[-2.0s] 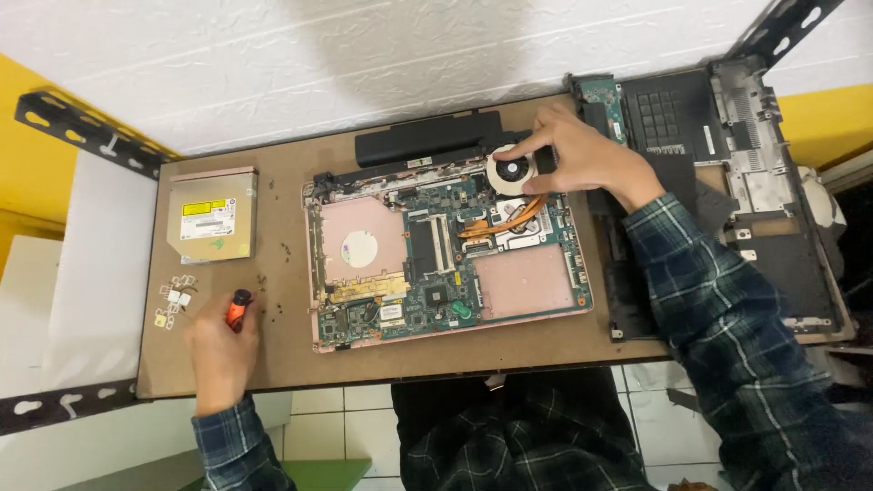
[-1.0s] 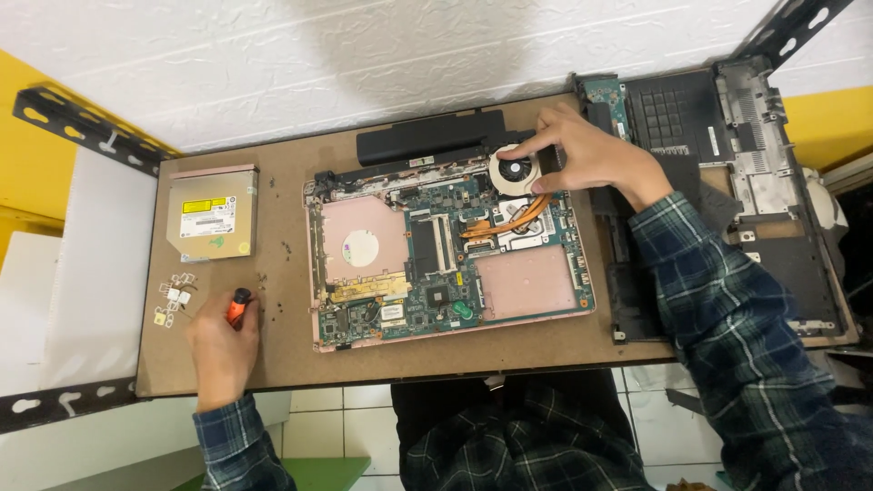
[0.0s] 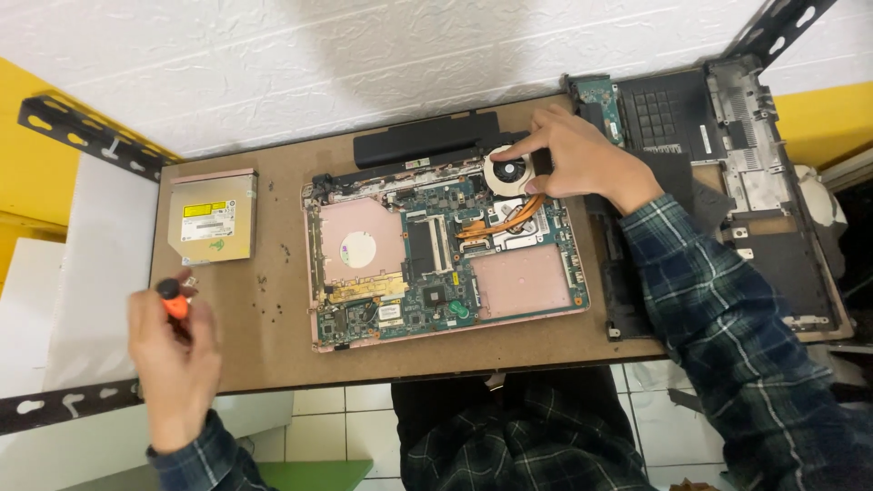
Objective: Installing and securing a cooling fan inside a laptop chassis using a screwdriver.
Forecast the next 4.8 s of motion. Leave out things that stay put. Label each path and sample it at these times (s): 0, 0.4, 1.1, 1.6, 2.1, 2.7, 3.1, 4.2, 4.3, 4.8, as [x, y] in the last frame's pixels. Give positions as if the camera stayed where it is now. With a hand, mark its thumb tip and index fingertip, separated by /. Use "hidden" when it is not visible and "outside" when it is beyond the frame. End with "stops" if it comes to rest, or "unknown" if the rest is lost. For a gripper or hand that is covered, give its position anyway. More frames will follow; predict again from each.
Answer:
orange and black screwdriver: [179, 307] [216, 242] [495, 145] [502, 150] [519, 144] [536, 145] [529, 142] [538, 142] [547, 149] [539, 146]
left hand: [195, 304]/[195, 299] [232, 244]/[222, 247] [501, 147]/[495, 129] [509, 152]/[504, 133] [527, 149]/[532, 139] [558, 159]/[547, 148] [532, 153]/[541, 138] [549, 153]/[551, 140] [578, 163]/[555, 147] [555, 160]/[552, 149]
right hand: [524, 191]/[491, 159] [523, 192]/[491, 157] [528, 193]/[506, 164] [527, 193]/[509, 169] [532, 190]/[534, 176] [527, 189]/[533, 176] [532, 188]/[536, 172] [534, 175]/[542, 175] [519, 196]/[523, 164] [525, 191]/[519, 146]

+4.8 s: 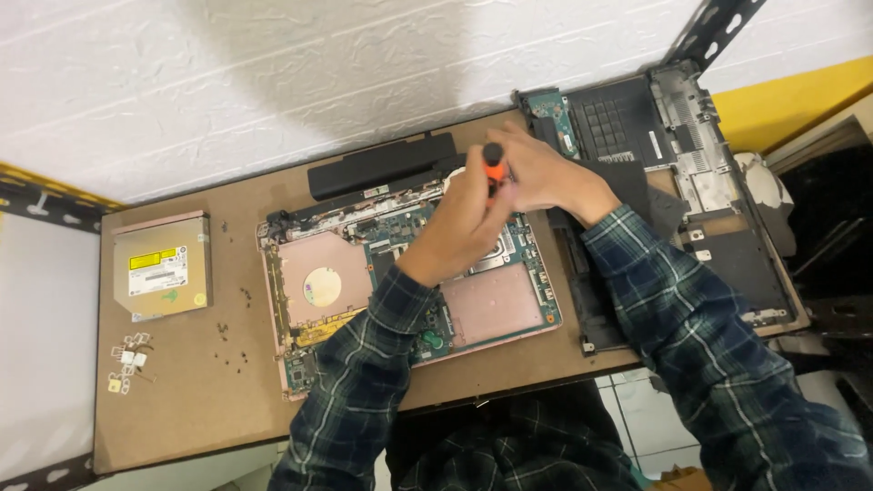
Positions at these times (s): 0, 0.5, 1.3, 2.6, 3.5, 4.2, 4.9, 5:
orange and black screwdriver: [495, 172] [479, 164] [484, 173] [495, 176] [485, 180] stops
left hand: [512, 186]/[508, 174] [490, 183]/[491, 167] [510, 183]/[496, 166] [523, 188]/[505, 176] [502, 192]/[476, 164] [484, 192]/[490, 167] [511, 192]/[490, 178] [512, 196]/[490, 178]
right hand: [490, 208]/[478, 162] [493, 210]/[496, 189] [497, 212]/[497, 187] [477, 216]/[482, 178] [498, 205]/[501, 193] stops

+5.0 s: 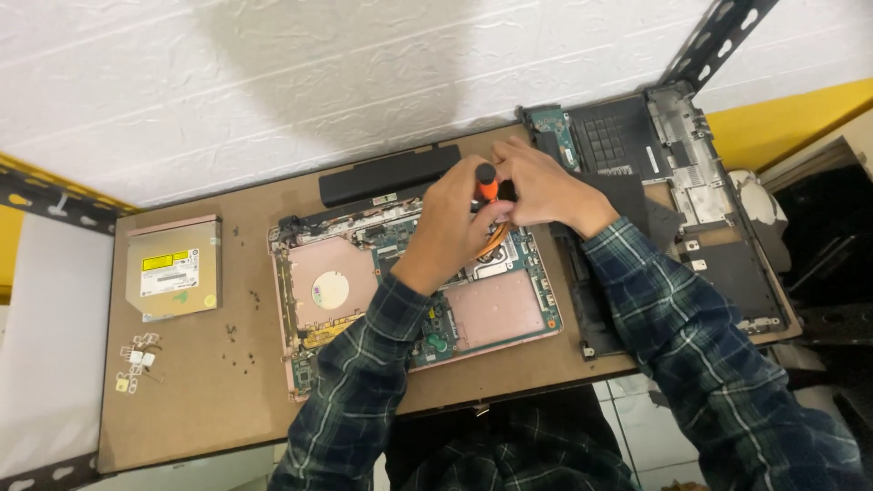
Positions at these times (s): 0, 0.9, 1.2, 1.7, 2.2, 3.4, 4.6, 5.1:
orange and black screwdriver: [488, 190] [221, 196] [125, 234] [101, 310] [123, 353] [234, 386] [448, 222] [480, 233]
left hand: [519, 203]/[497, 186] [245, 204]/[192, 153] [157, 234]/[91, 198] [133, 306]/[75, 286] [150, 350]/[125, 330] [253, 379]/[245, 373] [453, 231]/[456, 188] [460, 226]/[481, 193]
right hand: [503, 219]/[505, 201] [490, 222]/[465, 192] [483, 220]/[471, 206] [506, 219]/[508, 228] [467, 214]/[459, 162] [471, 214]/[467, 166] [464, 214]/[462, 166] [466, 206]/[461, 169]

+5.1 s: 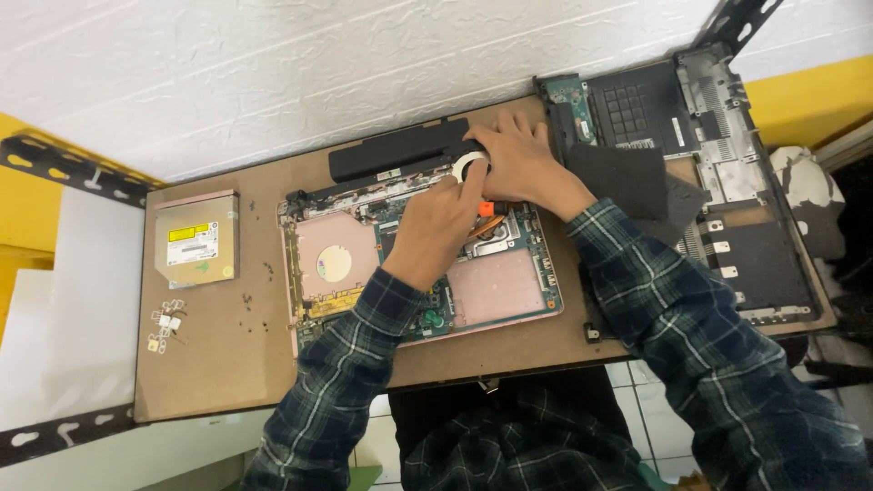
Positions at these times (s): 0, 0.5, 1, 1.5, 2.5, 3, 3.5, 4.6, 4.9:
orange and black screwdriver: [482, 210] [486, 216] [456, 201] [438, 193] [486, 220] [453, 207] [448, 196] stops
left hand: [462, 203]/[481, 169] [464, 207]/[481, 177] [461, 211]/[457, 144] [454, 211]/[440, 141] [467, 209]/[477, 190] [458, 213]/[448, 147] [458, 208]/[444, 142] [444, 210]/[436, 145] [448, 209]/[436, 143]

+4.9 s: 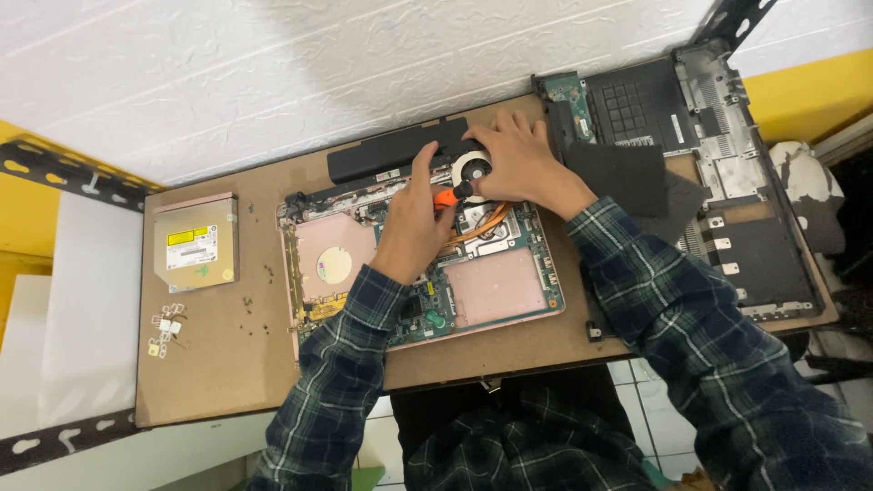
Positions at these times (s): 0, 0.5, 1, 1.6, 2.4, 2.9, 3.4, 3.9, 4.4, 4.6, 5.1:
orange and black screwdriver: [443, 198] [455, 192] [311, 231] [229, 353] [174, 375] [225, 404] [236, 406] [207, 395] [307, 230] [375, 174] [406, 187]
left hand: [447, 208]/[434, 142] [460, 199]/[441, 140] [346, 243]/[305, 170] [259, 350]/[221, 320] [185, 368]/[183, 357] [227, 402]/[225, 397] [238, 404]/[234, 402] [197, 405]/[209, 399] [292, 223]/[315, 227] [371, 166]/[376, 171] [409, 178]/[412, 184]

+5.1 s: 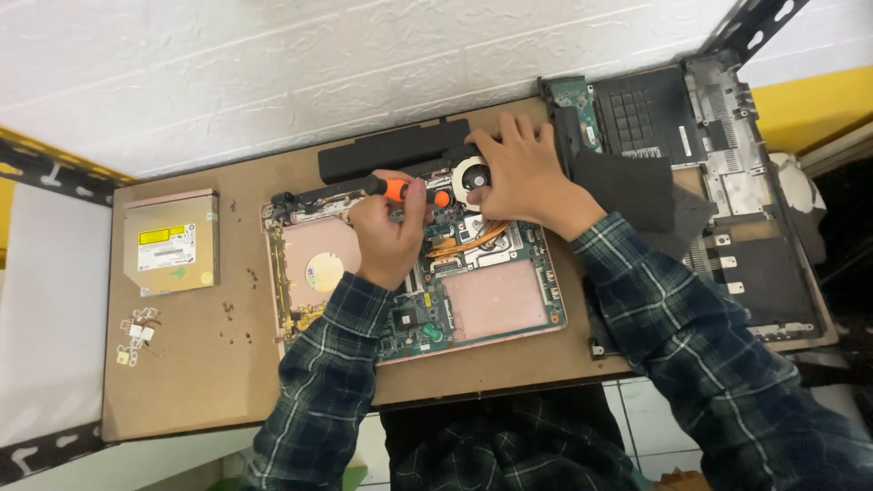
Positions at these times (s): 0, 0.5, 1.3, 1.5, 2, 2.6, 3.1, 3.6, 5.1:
orange and black screwdriver: [412, 192] [411, 192] [414, 193] [410, 192] [392, 181] [400, 182] stops
left hand: [416, 183]/[418, 188] [413, 181]/[415, 185] [420, 184]/[418, 185] [412, 182]/[414, 186] [389, 168]/[394, 182] [399, 170]/[403, 181] stops
right hand: [467, 201]/[470, 144] [465, 199]/[472, 144] [465, 199]/[470, 144] [468, 200]/[464, 140] [480, 203]/[476, 204] [485, 212]/[474, 212] stops

